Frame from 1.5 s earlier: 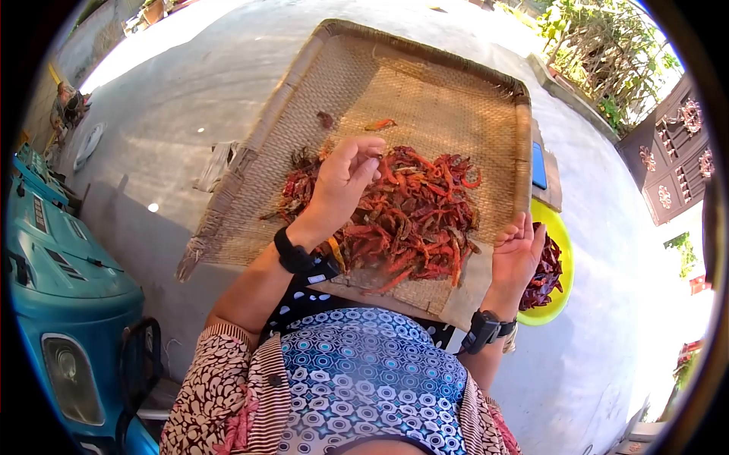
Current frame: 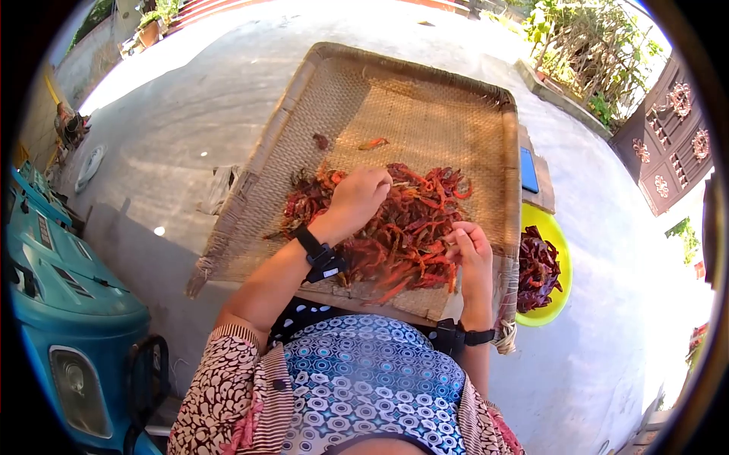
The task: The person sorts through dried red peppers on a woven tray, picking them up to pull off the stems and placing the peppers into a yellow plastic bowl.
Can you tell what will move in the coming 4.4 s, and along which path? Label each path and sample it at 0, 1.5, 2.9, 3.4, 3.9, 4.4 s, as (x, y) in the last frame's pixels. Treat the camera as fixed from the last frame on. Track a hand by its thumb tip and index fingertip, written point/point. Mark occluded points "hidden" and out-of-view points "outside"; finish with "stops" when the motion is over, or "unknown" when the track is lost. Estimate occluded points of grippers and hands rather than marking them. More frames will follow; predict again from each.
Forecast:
dried red pepper: hidden hidden hidden (449, 257) (425, 251) (426, 252)
left hand: (386, 189)/(385, 188) (379, 216)/(380, 211) (381, 291)/(401, 276) (385, 259)/(398, 243) (408, 274)/(406, 266) (420, 273)/(411, 268)
right hand: (460, 230)/(456, 224) (426, 241)/(424, 251) (527, 248)/(519, 242) (451, 271)/(461, 257) (437, 254)/(442, 249) (441, 248)/(442, 234)

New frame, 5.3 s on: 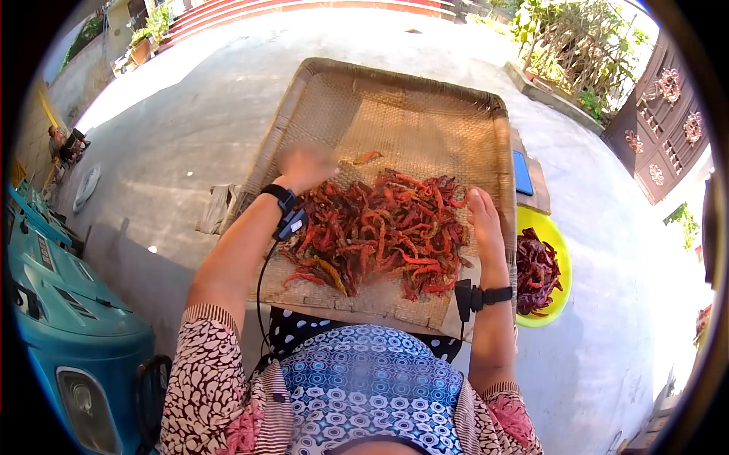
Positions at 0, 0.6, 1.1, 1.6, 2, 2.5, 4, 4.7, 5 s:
pile of dried red peppers: (374, 231) (371, 235) (369, 239) (379, 246) stops
dried red pepper: hidden hidden hidden hidden (406, 271) (421, 252) hidden hidden hidden
dried red pepper: hidden hidden hidden hidden hidden hidden hidden (404, 198) (420, 212)
left hand: (341, 178)/(329, 153) (395, 191)/(401, 182) (375, 262)/(384, 248) (366, 265)/(375, 249) (390, 273)/(391, 265) (408, 253)/(411, 251) (381, 214)/(379, 210) (396, 196)/(393, 195) (409, 206)/(403, 202)
right hand: (475, 190)/(472, 184) (409, 172)/(406, 178) (401, 238)/(398, 224) (419, 273)/(424, 261) (418, 281)/(422, 274) (432, 267)/(430, 271) (487, 248)/(479, 250) (473, 248)/(467, 242) (435, 226)/(435, 220)

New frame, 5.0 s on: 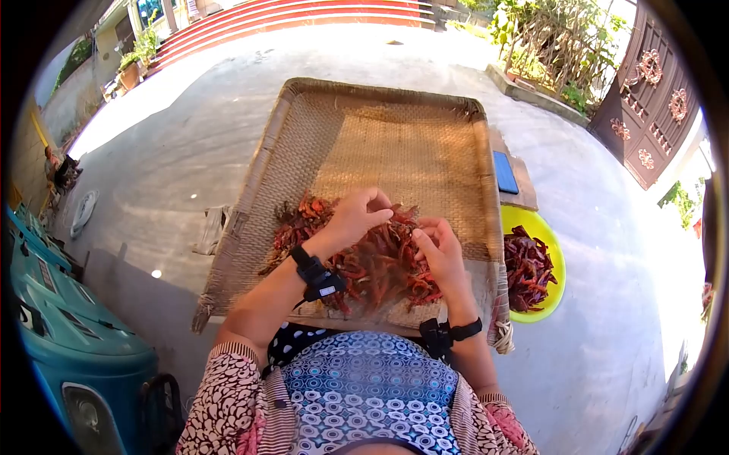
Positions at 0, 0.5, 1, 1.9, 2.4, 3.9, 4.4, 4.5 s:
dried red pepper: (402, 218) (484, 230) hidden hidden hidden hidden hidden hidden
dark red dried pepper: hidden hidden hidden hidden (415, 214) (540, 234) hidden hidden
left hand: (391, 213)/(386, 210) (380, 225)/(379, 223) (400, 257)/(399, 248) (405, 213)/(395, 203) (406, 218)/(404, 214) (381, 247)/(373, 235) (380, 243)/(373, 237) (378, 241)/(371, 237)
right hand: (417, 230)/(417, 225) (491, 236)/(481, 236) (415, 252)/(413, 252) (483, 250)/(477, 244) (461, 253)/(457, 248) (525, 246)/(513, 240) (489, 299)/(500, 306) (508, 368)/(521, 355)

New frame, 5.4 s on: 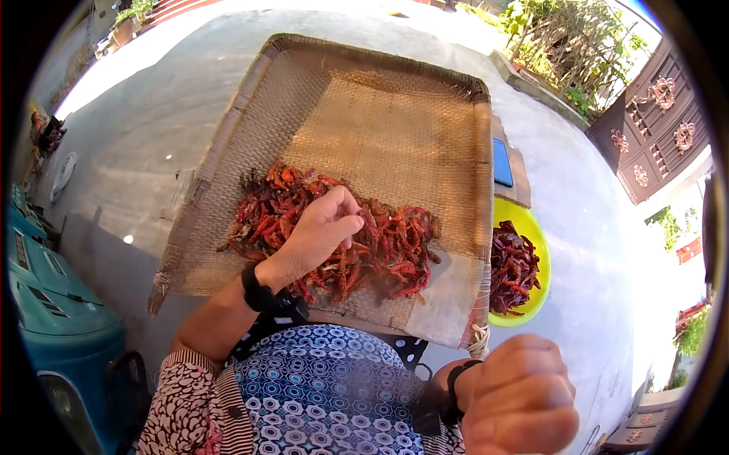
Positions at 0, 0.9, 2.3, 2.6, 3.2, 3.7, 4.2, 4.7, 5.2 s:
dark red dried pepper: (366, 216) (495, 229) hidden hidden hidden hidden hidden hidden hidden
dark red dried pepper: hidden hidden hidden hidden (366, 221) (462, 238) hidden hidden hidden
left hand: (359, 219)/(354, 218) (315, 193)/(317, 189) (321, 207)/(318, 202) (329, 200)/(325, 195) (356, 209)/(356, 215) (345, 219)/(339, 211) (348, 221)/(344, 218) (341, 229)/(352, 222) (342, 235)/(351, 230)
right hand: (474, 426)/(493, 404) (501, 242)/(487, 245) (436, 235)/(431, 229) (512, 251)/(500, 239) (383, 242)/(387, 233) (474, 239)/(464, 239) (417, 250)/(412, 245) (380, 254)/(382, 243) (370, 257)/(367, 258)

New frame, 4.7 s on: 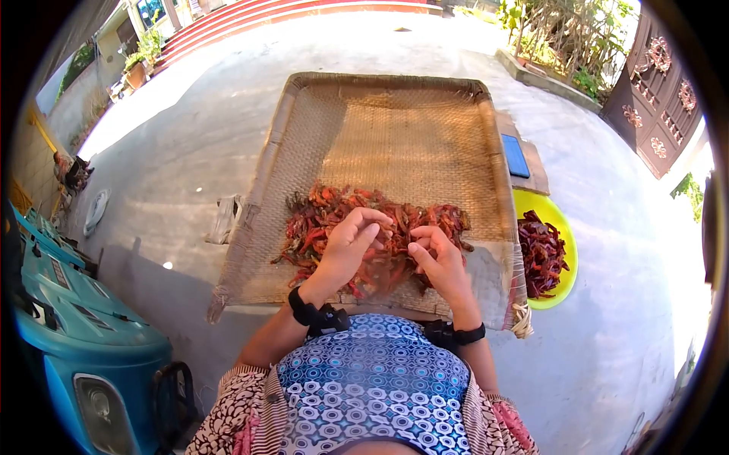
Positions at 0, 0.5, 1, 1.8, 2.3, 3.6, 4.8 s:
long thin dried red pepper: (386, 232) (396, 236) (503, 212) hidden hidden hidden hidden
left hand: (377, 226)/(385, 220) (378, 234)/(386, 228) (393, 231)/(391, 220) (397, 234)/(397, 234) (411, 222)/(410, 215) (403, 260)/(405, 248) (388, 229)/(381, 223)
right hand: (412, 246)/(413, 237) (404, 249)/(402, 252) (498, 234)/(486, 233) (414, 255)/(413, 257) (516, 224)/(504, 219) (454, 211)/(468, 200) (401, 219)/(403, 213)

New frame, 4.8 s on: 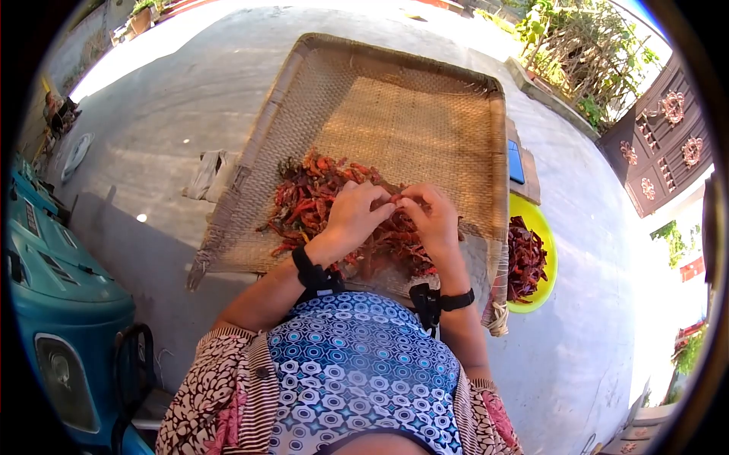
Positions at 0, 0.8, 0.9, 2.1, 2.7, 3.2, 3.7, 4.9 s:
curved dried red pepper: (396, 199) (403, 195) (426, 192) hidden hidden hidden hidden hidden
dried red pepper: hidden hidden hidden (399, 216) (421, 233) hidden hidden hidden
left hand: (390, 208)/(383, 202) (386, 200)/(389, 200) (385, 198)/(389, 194) (394, 249)/(390, 238) (396, 228)/(390, 222) (382, 226)/(387, 220) (399, 240)/(404, 238) (397, 201)/(389, 201)
right hand: (406, 201)/(409, 195) (416, 220)/(411, 227) (432, 216)/(426, 224) (525, 231)/(512, 222) (442, 235)/(434, 251) (525, 243)/(507, 231) (418, 219)/(417, 228) (455, 227)/(450, 224)

